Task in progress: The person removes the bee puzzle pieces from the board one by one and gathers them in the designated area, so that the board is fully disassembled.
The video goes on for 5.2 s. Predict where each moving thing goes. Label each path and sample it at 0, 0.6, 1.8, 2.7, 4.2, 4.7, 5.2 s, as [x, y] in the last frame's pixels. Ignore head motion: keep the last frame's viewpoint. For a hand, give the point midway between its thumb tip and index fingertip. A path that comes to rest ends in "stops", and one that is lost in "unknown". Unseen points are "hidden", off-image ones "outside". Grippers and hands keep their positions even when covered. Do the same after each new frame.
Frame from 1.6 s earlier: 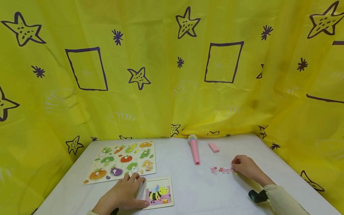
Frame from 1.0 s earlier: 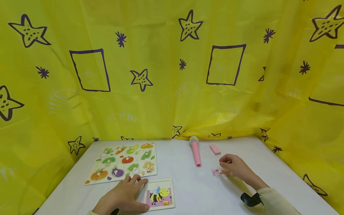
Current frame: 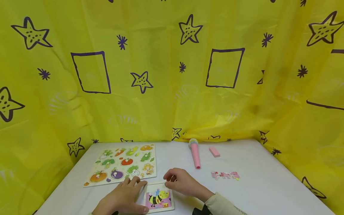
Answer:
pink puzzle piece with bee tail: [150, 198] [150, 198] [150, 197] [150, 196] [160, 189] [186, 183] [213, 179]
right hand: [167, 184] [153, 198] [154, 199] [154, 194] [162, 188] [189, 181] [217, 177]

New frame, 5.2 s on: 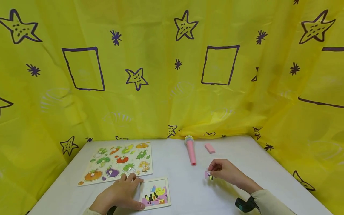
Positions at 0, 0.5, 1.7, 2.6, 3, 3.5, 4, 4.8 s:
pink puzzle piece with bee tail: [209, 176] [213, 177] [213, 179] stops
right hand: [212, 174] [217, 174] [216, 177] [217, 178] [217, 177] [210, 174] [194, 176] [160, 184]

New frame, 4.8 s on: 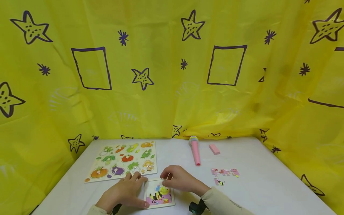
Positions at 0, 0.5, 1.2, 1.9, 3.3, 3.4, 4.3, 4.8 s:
right hand: [164, 183] [156, 191] [156, 192] [156, 193] [158, 193] stops

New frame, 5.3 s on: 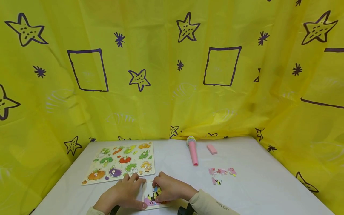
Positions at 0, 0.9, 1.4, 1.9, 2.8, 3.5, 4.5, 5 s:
puzzle piece with blue wings and stripes: [156, 191] [155, 190] [157, 190] [156, 191] [159, 188] [179, 179] [220, 170] [227, 172]
right hand: [157, 196] [156, 195] [159, 188] [158, 189] [160, 186] [181, 176] [222, 168] [228, 169]

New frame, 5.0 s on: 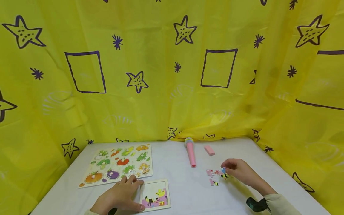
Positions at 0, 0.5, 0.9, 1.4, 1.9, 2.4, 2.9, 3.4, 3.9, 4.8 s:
puzzle piece with blue wings and stripes: [224, 173] [224, 178] [223, 179] stops
right hand: [226, 170] [225, 174] [224, 175] [225, 176] [226, 176] [226, 176] [226, 177] [220, 173] [201, 172] [162, 187]

